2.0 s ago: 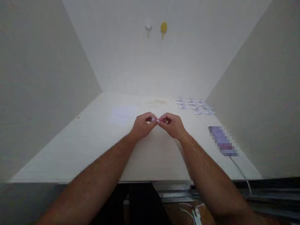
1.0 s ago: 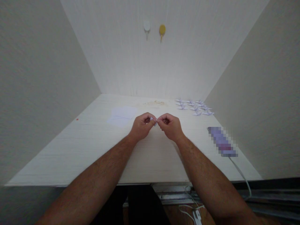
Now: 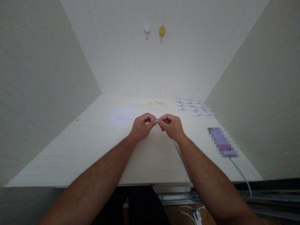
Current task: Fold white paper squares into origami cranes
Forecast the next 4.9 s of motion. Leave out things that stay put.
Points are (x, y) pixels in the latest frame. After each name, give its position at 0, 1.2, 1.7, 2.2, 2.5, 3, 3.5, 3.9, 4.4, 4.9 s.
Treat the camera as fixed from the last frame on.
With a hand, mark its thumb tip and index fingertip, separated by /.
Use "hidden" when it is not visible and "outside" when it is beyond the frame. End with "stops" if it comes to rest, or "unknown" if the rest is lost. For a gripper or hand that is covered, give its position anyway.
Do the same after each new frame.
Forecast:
right hand: (157, 121)/(159, 122) (157, 121)/(157, 124) (159, 120)/(159, 122) (160, 118)/(161, 121) (161, 117)/(164, 116) (157, 120)/(160, 119) (159, 120)/(159, 118) (159, 120)/(155, 120) stops

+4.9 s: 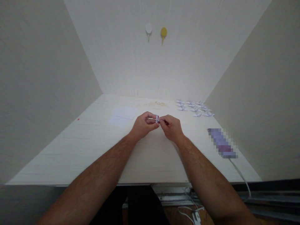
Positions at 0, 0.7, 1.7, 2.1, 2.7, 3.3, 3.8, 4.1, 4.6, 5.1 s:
white origami crane: (157, 119) (156, 121) (159, 125) (158, 125) (159, 126) (158, 124) (158, 126) (158, 124) (158, 127) (159, 124)
left hand: (160, 125)/(155, 119) (157, 123)/(155, 121) (158, 124)/(156, 127) (159, 124)/(157, 128) (156, 124)/(153, 127) (153, 121)/(151, 126) (155, 122)/(150, 127) (156, 122)/(153, 127) (155, 123)/(153, 126) (155, 120)/(152, 125)
right hand: (161, 121)/(157, 121) (156, 124)/(157, 124) (159, 125)/(161, 128) (159, 124)/(160, 129) (163, 126)/(165, 130) (164, 126)/(163, 129) (163, 127)/(164, 130) (160, 125)/(162, 128) (162, 127)/(164, 129) (164, 125)/(164, 127)

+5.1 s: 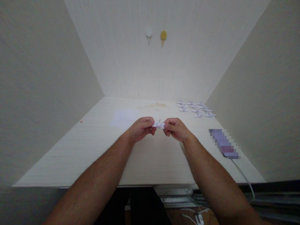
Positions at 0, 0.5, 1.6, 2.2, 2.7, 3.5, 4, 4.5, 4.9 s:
white origami crane: (160, 125) (160, 125) (160, 123) (160, 121) (158, 118) (155, 120) (153, 125) (151, 128) (150, 129)
left hand: (156, 121)/(154, 127) (153, 121)/(153, 126) (153, 124)/(152, 127) (156, 121)/(152, 124) (157, 121)/(155, 122) (154, 118)/(154, 114) (155, 121)/(154, 121) (154, 123)/(153, 124) (154, 124)/(152, 125)
right hand: (165, 126)/(165, 128) (166, 126)/(168, 129) (166, 125)/(168, 128) (166, 120)/(166, 121) (162, 121)/(164, 122) (161, 122)/(163, 125) (159, 126)/(160, 128) stops

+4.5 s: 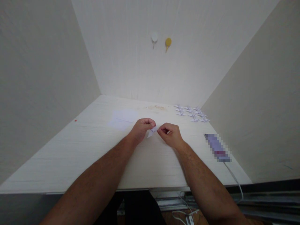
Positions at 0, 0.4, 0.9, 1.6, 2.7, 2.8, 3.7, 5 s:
white origami crane: (153, 131) (153, 132) (171, 119) (183, 119) stops
left hand: (156, 126)/(154, 126) (155, 127)/(154, 127) (155, 122)/(155, 123) (155, 123)/(155, 126) (155, 123)/(155, 126) (155, 123)/(154, 126) (147, 118)/(147, 119) (135, 119)/(124, 109)
right hand: (160, 130)/(159, 132) (160, 130)/(159, 133) (177, 119)/(176, 122) (187, 118)/(187, 118) (186, 118)/(187, 118) (186, 118)/(187, 118) (165, 122)/(165, 125) (162, 123)/(162, 125)

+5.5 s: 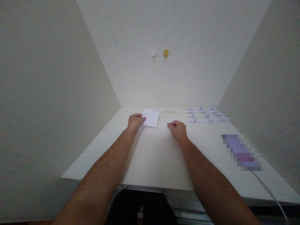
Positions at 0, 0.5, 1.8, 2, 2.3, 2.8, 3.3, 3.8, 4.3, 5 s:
white paper square: (150, 118) (158, 126) (156, 135) (156, 136) (158, 136) (158, 136) (158, 136) (158, 136) (158, 136) (156, 132)
left hand: (146, 119)/(145, 118) (157, 126)/(156, 126) (159, 128)/(159, 127) (160, 129)/(159, 129) (160, 130)/(159, 130) (160, 130)/(159, 130) (160, 129)/(160, 130) (160, 129)/(160, 130) (160, 129)/(160, 130) (157, 126)/(156, 127)
right hand: (169, 124)/(170, 127) (165, 126)/(168, 129) (162, 129)/(165, 130) (163, 128)/(165, 129) (162, 128)/(165, 128) stops

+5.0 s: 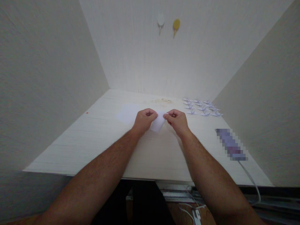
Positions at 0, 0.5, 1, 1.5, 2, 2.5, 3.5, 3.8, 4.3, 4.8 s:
white paper square: (158, 121) (158, 121) (158, 119) (156, 116) (154, 115) (156, 115) (157, 126) (155, 123) stops
left hand: (158, 115)/(156, 116) (157, 114)/(156, 116) (156, 112)/(155, 114) (153, 111)/(153, 113) (152, 110)/(152, 112) (152, 110)/(152, 112) (157, 115)/(155, 117) (154, 112)/(152, 114) stops
right hand: (164, 115)/(167, 117) (162, 116)/(164, 119) (159, 119)/(164, 124) (158, 120)/(161, 124) (159, 121)/(161, 124) (158, 121)/(161, 124) (160, 124)/(162, 128) (159, 122)/(164, 128) (160, 122)/(164, 130) (161, 120)/(164, 127)

